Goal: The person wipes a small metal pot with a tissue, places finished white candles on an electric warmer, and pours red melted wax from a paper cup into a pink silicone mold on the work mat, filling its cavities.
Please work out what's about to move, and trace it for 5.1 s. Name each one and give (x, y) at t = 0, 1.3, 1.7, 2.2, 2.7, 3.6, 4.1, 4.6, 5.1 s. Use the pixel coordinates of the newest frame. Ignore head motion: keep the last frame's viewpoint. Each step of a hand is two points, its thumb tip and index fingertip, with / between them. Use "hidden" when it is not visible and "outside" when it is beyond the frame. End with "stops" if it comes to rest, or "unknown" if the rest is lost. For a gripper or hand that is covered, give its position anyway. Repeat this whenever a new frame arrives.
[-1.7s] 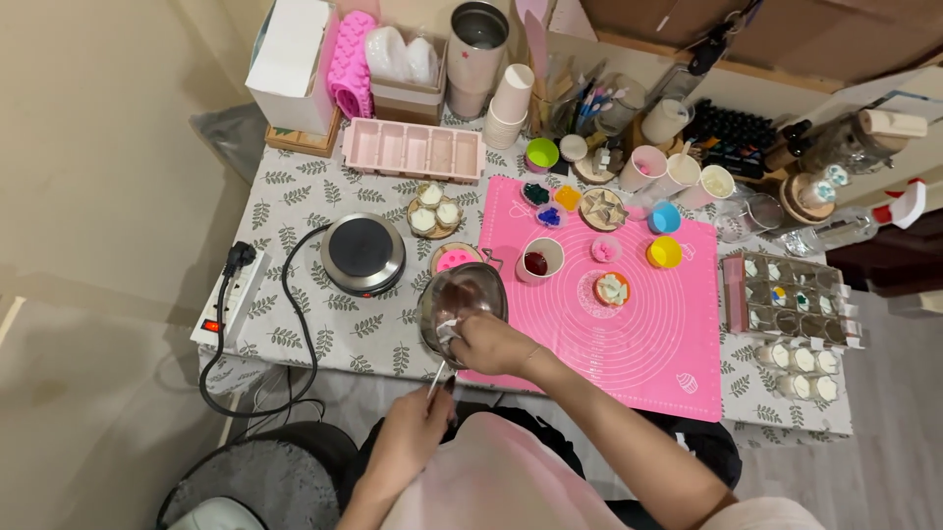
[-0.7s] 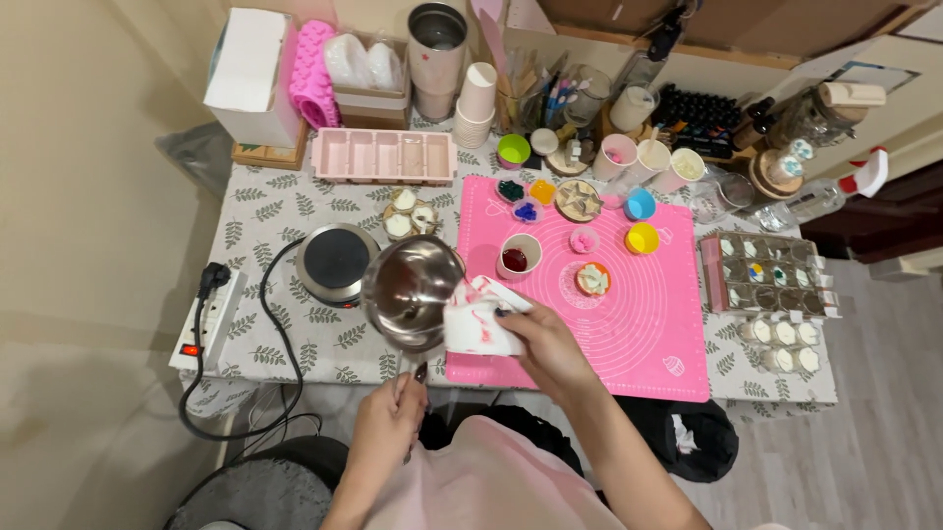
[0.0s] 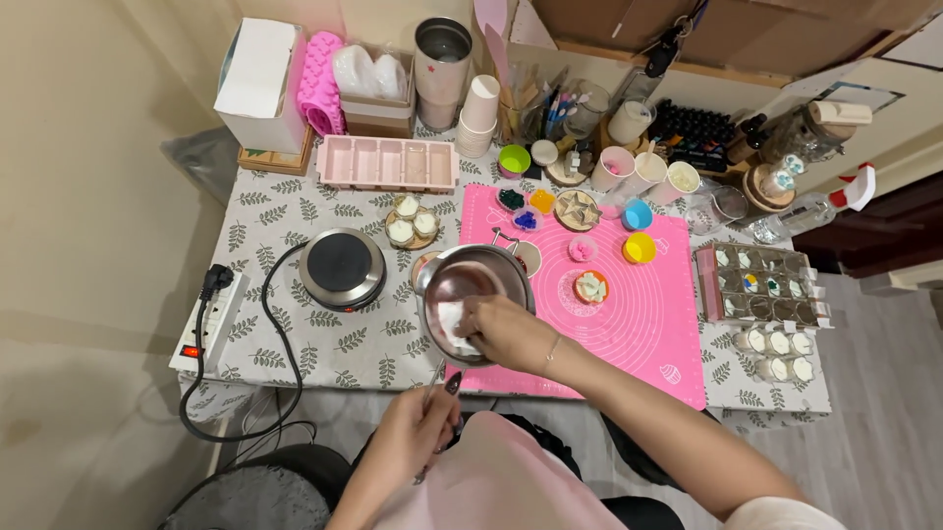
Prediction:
small steel pot with wire handle: (476, 302) (463, 307) (459, 298) (441, 287) (461, 309) (456, 306) (443, 290) (447, 274) (469, 305)
white tissue: (454, 324) (441, 327) (466, 289) (423, 325) (470, 299) (441, 321) (418, 305) (426, 298) (466, 284)
left hand: (448, 396)/(448, 424) (440, 395)/(438, 421) (438, 383)/(433, 411) (430, 378)/(429, 399) (423, 388)/(419, 415) (426, 385)/(418, 410) (432, 374)/(425, 401) (436, 357)/(430, 383) (416, 371)/(400, 394)
right hand: (475, 339)/(462, 337) (456, 349)/(448, 339) (482, 327)/(475, 318) (429, 328)/(413, 311) (510, 326)/(499, 306) (461, 333)/(463, 332) (424, 312)/(401, 299) (429, 306)/(417, 294) (511, 301)/(505, 285)

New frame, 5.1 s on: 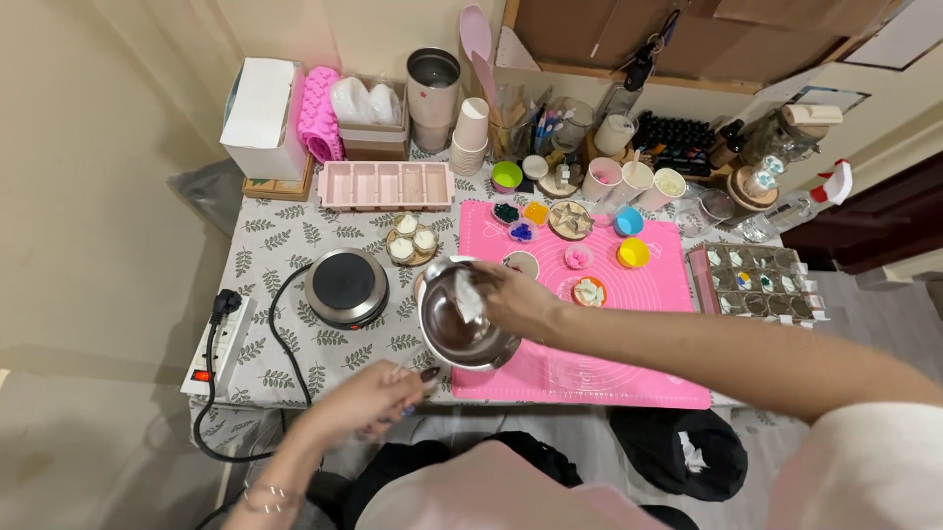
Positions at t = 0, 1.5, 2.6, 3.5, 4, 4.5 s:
small steel pot with wire handle: (469, 315) (430, 281) (450, 287) (456, 311) (458, 316) (476, 291)
white tissue: (467, 296) (449, 306) (441, 292) (421, 292) (435, 291) (458, 287)
left hand: (420, 381)/(404, 404) (404, 368)/(397, 405) (447, 383)/(438, 404) (455, 409)/(448, 430) (452, 403)/(444, 430) (470, 375)/(462, 390)
right hand: (510, 310)/(505, 295) (493, 322)/(468, 315) (464, 287)/(455, 276) (447, 308)/(440, 301) (460, 314)/(461, 309) (465, 284)/(450, 279)

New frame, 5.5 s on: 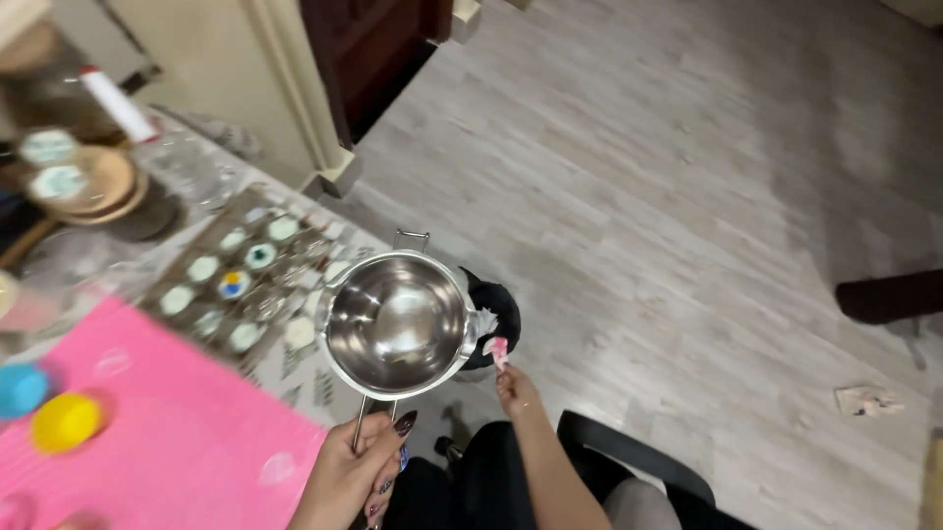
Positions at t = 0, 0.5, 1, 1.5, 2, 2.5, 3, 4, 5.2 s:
small steel pot with wire handle: (398, 324) (376, 316) (268, 382) outside outside outside outside outside outside
left hand: (401, 429)/(402, 453) (368, 428)/(365, 436) (309, 496)/(317, 522) outside outside outside outside outside outside
right hand: (508, 360)/(506, 359) (504, 366)/(500, 371) (430, 425)/(427, 402) outside outside outside outside outside outside

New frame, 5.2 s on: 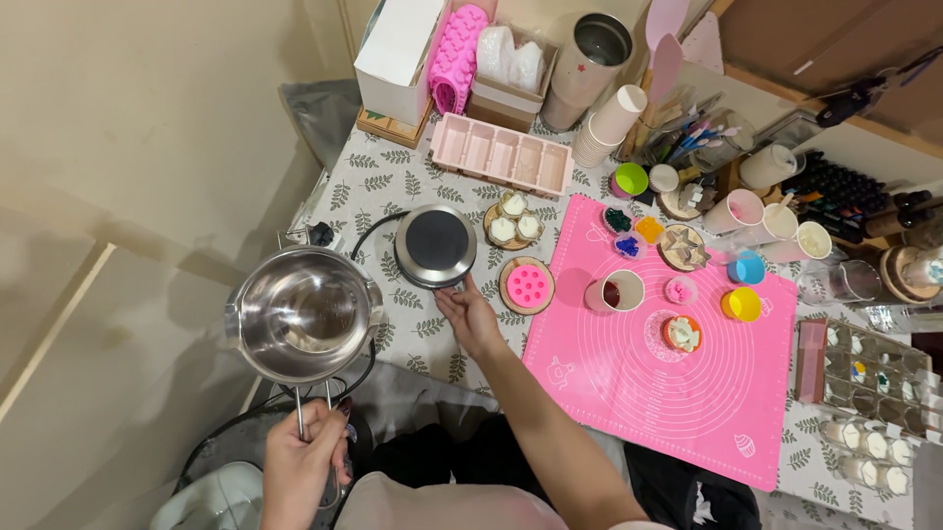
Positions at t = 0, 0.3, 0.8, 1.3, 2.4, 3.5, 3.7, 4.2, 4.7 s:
small steel pot with wire handle: (304, 315) (311, 311) (322, 306) (330, 309) (344, 306) (447, 360) (461, 348) (470, 335) (479, 335)
white candle in small glass jar: (528, 227) (528, 227) (528, 227) (528, 227) (528, 227) (526, 227) (528, 226) (529, 229) (454, 211)
left hand: (340, 417)/(344, 434) (346, 413)/(346, 436) (347, 412)/(349, 431) (357, 414)/(353, 439) (364, 410)/(365, 430) (440, 436)/(429, 448) (452, 423)/(435, 435) (455, 404)/(444, 413) (460, 403)/(447, 411)
right hand: (458, 298)/(465, 274) (459, 296)/(463, 273) (458, 299)/(457, 279) (456, 298)/(455, 276) (457, 295)/(458, 273) (531, 244)/(542, 211) (529, 245)/(538, 213) (523, 249)/(540, 221) (459, 231)/(464, 193)

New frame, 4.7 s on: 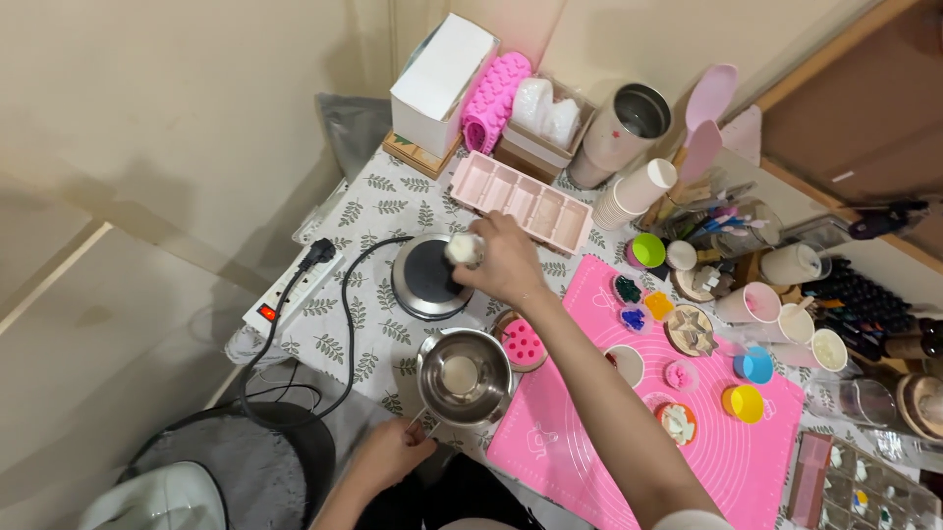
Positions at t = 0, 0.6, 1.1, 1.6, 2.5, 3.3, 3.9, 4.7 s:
white candle in small glass jar: (463, 249) (433, 251) stops
white candle in small glass jar: (507, 276) (507, 276) (507, 276) (507, 276) (508, 278) (413, 286) stops
left hand: (431, 446)/(416, 452) (436, 447)/(422, 449) (434, 445)/(418, 447) (430, 441)/(415, 441) (426, 456)/(411, 417) (431, 452)/(415, 436) (430, 455)/(414, 439) (426, 441)/(420, 429)
right hand: (463, 272)/(476, 233) (454, 264)/(417, 234) (462, 272)/(422, 221) (523, 283)/(532, 262) (496, 290)/(523, 275) (399, 301)/(429, 281) (411, 296)/(442, 276) (529, 269)/(548, 257)

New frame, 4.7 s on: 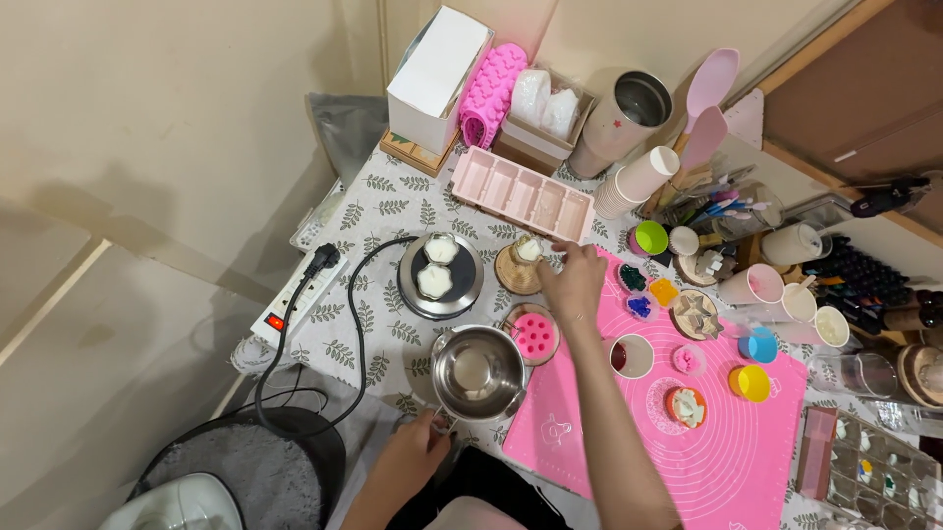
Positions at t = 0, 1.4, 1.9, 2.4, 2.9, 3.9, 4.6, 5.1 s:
left hand: (446, 437)/(439, 425) (413, 351)/(393, 320) (433, 310)/(407, 273) (432, 304)/(414, 268) (417, 329)/(380, 286) (426, 363)/(385, 320) stops
right hand: (539, 262)/(557, 249) (499, 270)/(501, 230) (457, 271)/(429, 229) (452, 266)/(428, 231) (524, 256)/(537, 238) (524, 252)/(557, 248) (531, 273)/(529, 238) (530, 282)/(520, 235)

